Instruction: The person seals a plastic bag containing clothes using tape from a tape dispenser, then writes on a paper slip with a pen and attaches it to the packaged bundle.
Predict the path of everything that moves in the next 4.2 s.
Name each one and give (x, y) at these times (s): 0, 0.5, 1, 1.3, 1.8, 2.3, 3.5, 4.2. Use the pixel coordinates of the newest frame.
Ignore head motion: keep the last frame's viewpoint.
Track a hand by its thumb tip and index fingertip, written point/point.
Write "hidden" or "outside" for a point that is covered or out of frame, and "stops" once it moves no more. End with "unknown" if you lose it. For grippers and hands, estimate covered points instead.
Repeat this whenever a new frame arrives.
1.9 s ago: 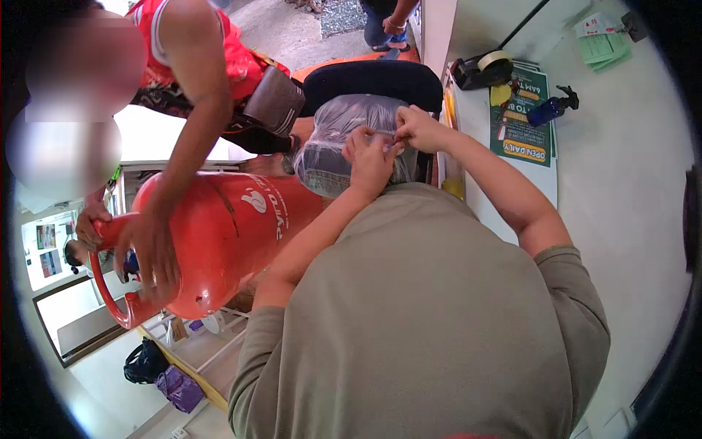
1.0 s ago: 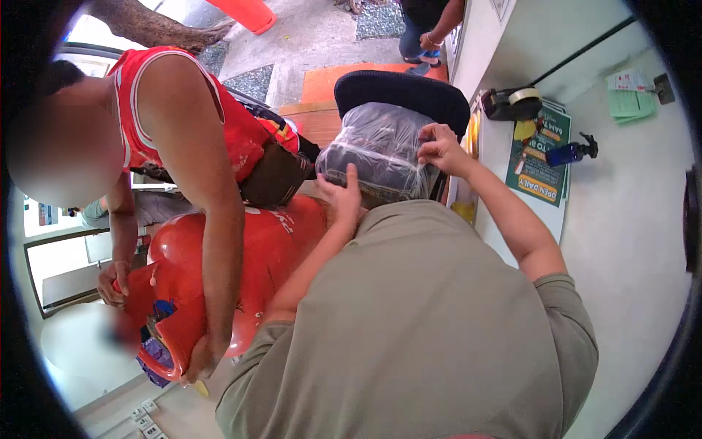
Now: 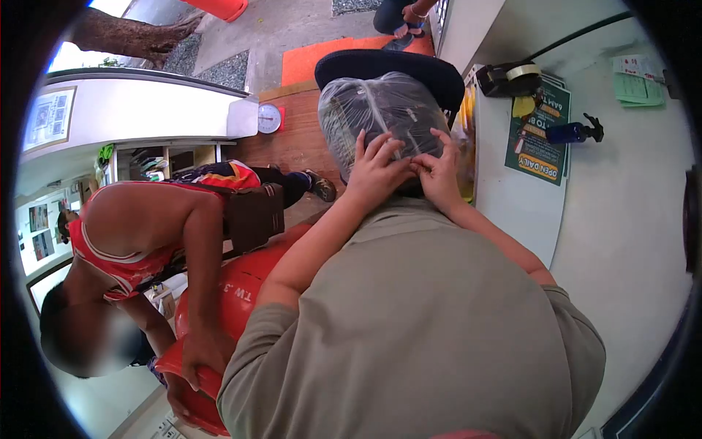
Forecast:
left hand: (405, 170)/(405, 160) (403, 170)/(399, 168) (402, 170)/(397, 166) (403, 170)/(400, 161) (402, 165)/(397, 133) stops
right hand: (413, 165)/(416, 162) (420, 179)/(421, 172) (408, 166)/(411, 162) (412, 171)/(415, 168) (496, 96)/(492, 97) (502, 73)/(503, 74) (417, 185)/(419, 178) (413, 154)/(412, 138)

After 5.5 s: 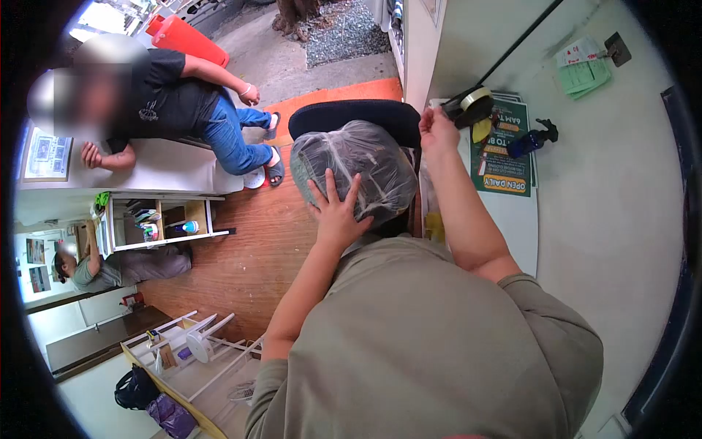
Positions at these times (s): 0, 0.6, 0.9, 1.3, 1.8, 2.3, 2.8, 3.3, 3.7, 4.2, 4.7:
clear plastic bag of clothes: (355, 170) (345, 177) (343, 179) (342, 176) (347, 178) stops
left hand: (368, 220)/(360, 177) (358, 219)/(354, 190) (358, 217)/(353, 188) (360, 219)/(350, 189) (363, 218)/(325, 183) (363, 219)/(328, 184) unknown
right hand: (438, 104)/(435, 109) (401, 186)/(402, 180) (382, 217)/(382, 210) (362, 208)/(362, 203) (357, 188)/(362, 171) (458, 98)/(460, 103) (432, 117)/(429, 122) (400, 203)/(398, 196) (380, 212)/(381, 206) (387, 187)/(393, 156) (378, 166)/(395, 157)

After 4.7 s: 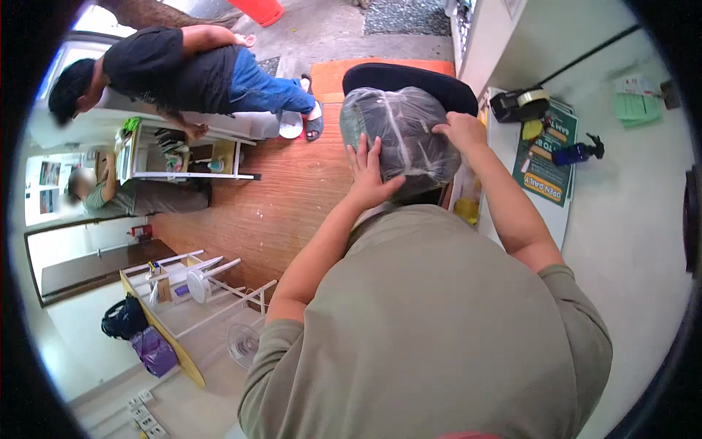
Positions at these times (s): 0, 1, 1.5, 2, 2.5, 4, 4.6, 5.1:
clear plastic bag of clothes: (399, 138) (357, 174) (346, 182) (357, 170) (510, 273) hidden hidden hidden
left hand: (400, 181)/(376, 140) (288, 154)/(305, 156) (283, 157)/(298, 160) (299, 97)/(318, 104) (522, 152)/(528, 175) (245, 265)/(249, 264) (270, 299)/(278, 298) (229, 285)/(235, 285)
right hand: (429, 135)/(447, 131) (426, 141)/(424, 152) (412, 147)/(398, 158) (469, 190)/(446, 184) (540, 397)/(538, 363) (202, 174)/(203, 170) (174, 161)/(177, 156) (176, 151)/(177, 145)

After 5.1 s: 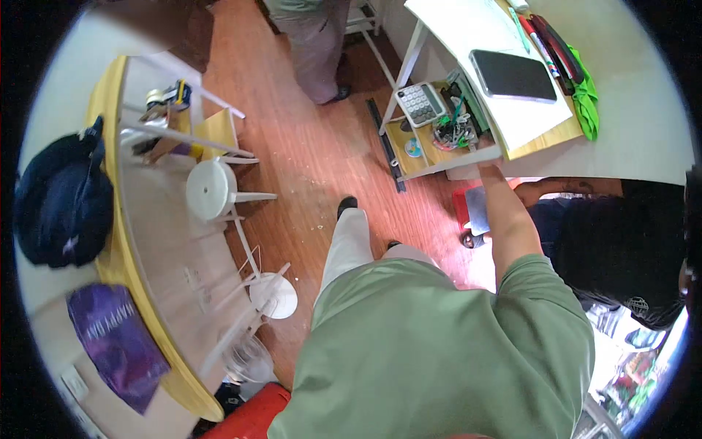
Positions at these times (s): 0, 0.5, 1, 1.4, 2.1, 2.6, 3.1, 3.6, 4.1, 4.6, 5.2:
white paper slip: hidden hidden (443, 336) (443, 407) (492, 434) outside outside (488, 374) (509, 398) outside outside
bunch of red and black pens: (501, 422) (501, 422) (501, 422) (501, 422) (501, 422) (501, 422) (501, 422) (505, 434) outside outside outside
left hand: (312, 328)/(312, 326) (282, 236)/(284, 237) (367, 210)/(361, 211) (479, 347)/(479, 342) (497, 433)/(493, 432) outside outside (491, 374)/(491, 370) (511, 398)/(511, 395) outside outside
right hand: (475, 138)/(485, 135) (502, 156)/(504, 155) (443, 341)/(442, 342) (439, 413)/(441, 412) outside outside outside (506, 418)/(506, 419) (508, 424)/(506, 422) outside outside

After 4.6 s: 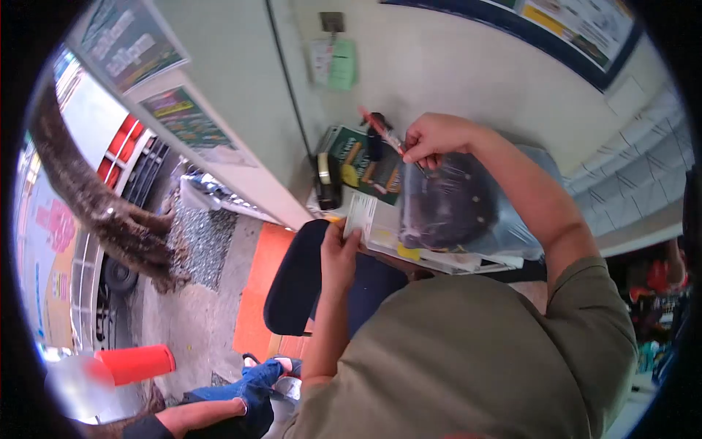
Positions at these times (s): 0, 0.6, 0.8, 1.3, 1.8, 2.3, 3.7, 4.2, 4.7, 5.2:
white paper slip: (359, 216) (469, 155) (487, 161) (497, 179) (495, 184) stops
bunch of red and black pens: (389, 136) (581, 165) (570, 158) (501, 157) (532, 148) (517, 149) (529, 157) stops
left hand: (358, 229)/(356, 220) (482, 168)/(475, 156) (493, 170)/(488, 161) (494, 208)/(490, 183) (497, 228)/(498, 198) (495, 227)/(493, 193) (491, 225)/(496, 197) stops
right hand: (409, 160)/(414, 159) (558, 159)/(558, 159) (544, 165)/(537, 154) (503, 171)/(506, 166) (527, 135)/(496, 146) (490, 148)/(483, 149) (492, 159)/(501, 175) stops

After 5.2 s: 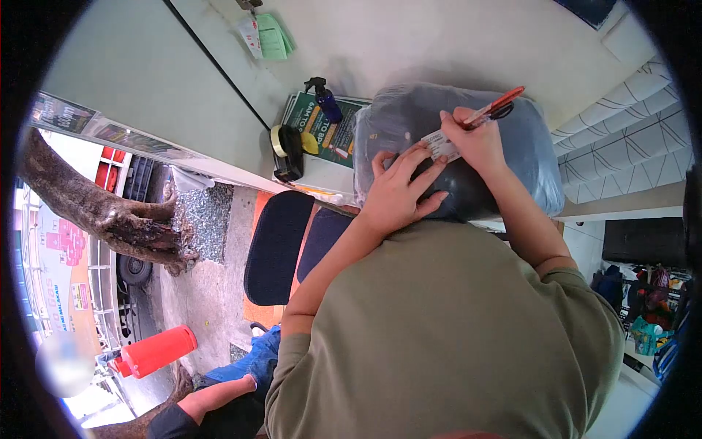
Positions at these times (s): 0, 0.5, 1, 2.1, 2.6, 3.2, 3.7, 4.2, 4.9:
bunch of red and black pens: (488, 111) (501, 108) (488, 102) (497, 104) (497, 103) (493, 104) (496, 100) (489, 107) (497, 100)
right hand: (442, 115)/(461, 132) (453, 105)/(458, 118) (445, 102)/(455, 119) (444, 108)/(460, 130) (448, 109)/(461, 129) (447, 111)/(464, 129) (450, 111)/(463, 128) (440, 104)/(448, 125) (445, 109)/(466, 130)

